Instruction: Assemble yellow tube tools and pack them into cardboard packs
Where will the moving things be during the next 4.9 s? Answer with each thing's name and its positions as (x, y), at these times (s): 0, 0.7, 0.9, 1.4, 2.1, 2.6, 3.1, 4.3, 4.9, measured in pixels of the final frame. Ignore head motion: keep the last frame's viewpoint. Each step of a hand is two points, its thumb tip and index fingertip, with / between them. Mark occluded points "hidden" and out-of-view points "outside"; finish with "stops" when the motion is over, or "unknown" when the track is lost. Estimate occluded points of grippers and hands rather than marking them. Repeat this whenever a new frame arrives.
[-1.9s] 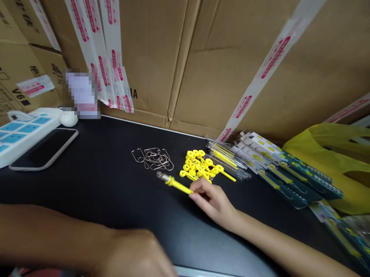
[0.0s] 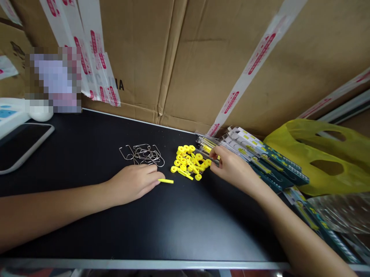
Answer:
yellow tube tool with metal tip: (160, 180) (160, 180) (160, 180) (160, 180) (165, 189) (165, 189) (165, 190) (159, 171) (158, 168)
yellow plastic ring: (198, 177) (198, 177) (198, 176) (193, 170) (180, 191) (178, 191) (175, 193) (168, 173) (166, 169)
left hand: (158, 181)/(162, 180) (159, 181)/(163, 180) (158, 181)/(163, 181) (158, 181)/(161, 181) (160, 189)/(164, 188) (161, 189)/(163, 187) (162, 191)/(163, 189) (161, 172)/(163, 172) (159, 169)/(164, 167)
right hand: (214, 164)/(211, 161) (202, 184)/(200, 182) (198, 180)/(195, 173) (194, 174)/(193, 169) (179, 196)/(177, 190) (177, 196)/(176, 189) (172, 200)/(177, 194) (167, 178)/(167, 170) (170, 174)/(167, 167)

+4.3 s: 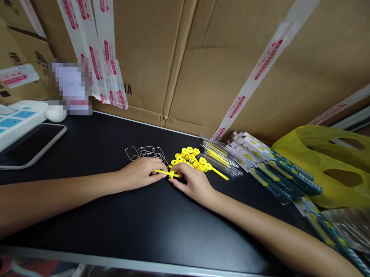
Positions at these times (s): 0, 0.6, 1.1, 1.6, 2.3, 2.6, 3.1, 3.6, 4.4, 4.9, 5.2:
yellow tube tool with metal tip: (162, 172) (162, 170) (163, 173) (165, 180) (163, 180) (166, 183) (164, 187) (166, 206) (165, 211) (168, 201) (163, 183)
bent metal wire hook: hidden hidden hidden hidden hidden hidden hidden hidden hidden (140, 148) (165, 153)
left hand: (165, 174)/(167, 174) (162, 171)/(167, 169) (163, 175)/(166, 174) (164, 182)/(165, 179) (158, 179)/(162, 181) (164, 184)/(162, 184) (162, 185)/(161, 186) (163, 199)/(164, 199) (162, 207)/(159, 203) (164, 200)/(165, 196) (163, 183)/(162, 185)
right hand: (171, 180)/(171, 173) (174, 176)/(171, 170) (176, 170)/(173, 168) (174, 186)/(173, 184) (171, 185)/(171, 184) (170, 188)/(169, 186) (173, 186)/(171, 185) (167, 168)/(165, 166) (142, 157)/(142, 155) (141, 144)/(140, 145) (167, 147)/(174, 148)

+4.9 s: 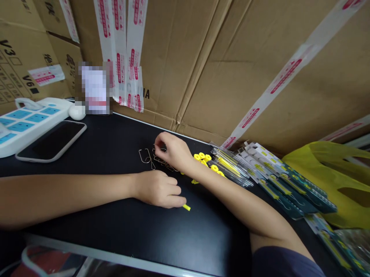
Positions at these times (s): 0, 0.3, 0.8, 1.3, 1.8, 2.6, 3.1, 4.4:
yellow tube tool with metal tip: (184, 205) (179, 186) (177, 180) (174, 183) (173, 184) (175, 185) (176, 185) (177, 187)
bent metal wire hook: (156, 150) (184, 157) (183, 187) (185, 189) (183, 189) (181, 191) (180, 191) (183, 193)
left hand: (180, 204)/(181, 200) (179, 187)/(177, 188) (181, 181)/(177, 182) (180, 186)/(174, 190) (178, 187)/(175, 192) (177, 187)/(171, 190) (176, 187)/(171, 190) (179, 190)/(172, 193)
right hand: (158, 146)/(157, 147) (186, 152)/(192, 153) (191, 185)/(196, 190) (184, 190)/(190, 193) (186, 190)/(193, 195) (183, 193)/(189, 198) (185, 192)/(193, 201) (186, 191)/(191, 198)

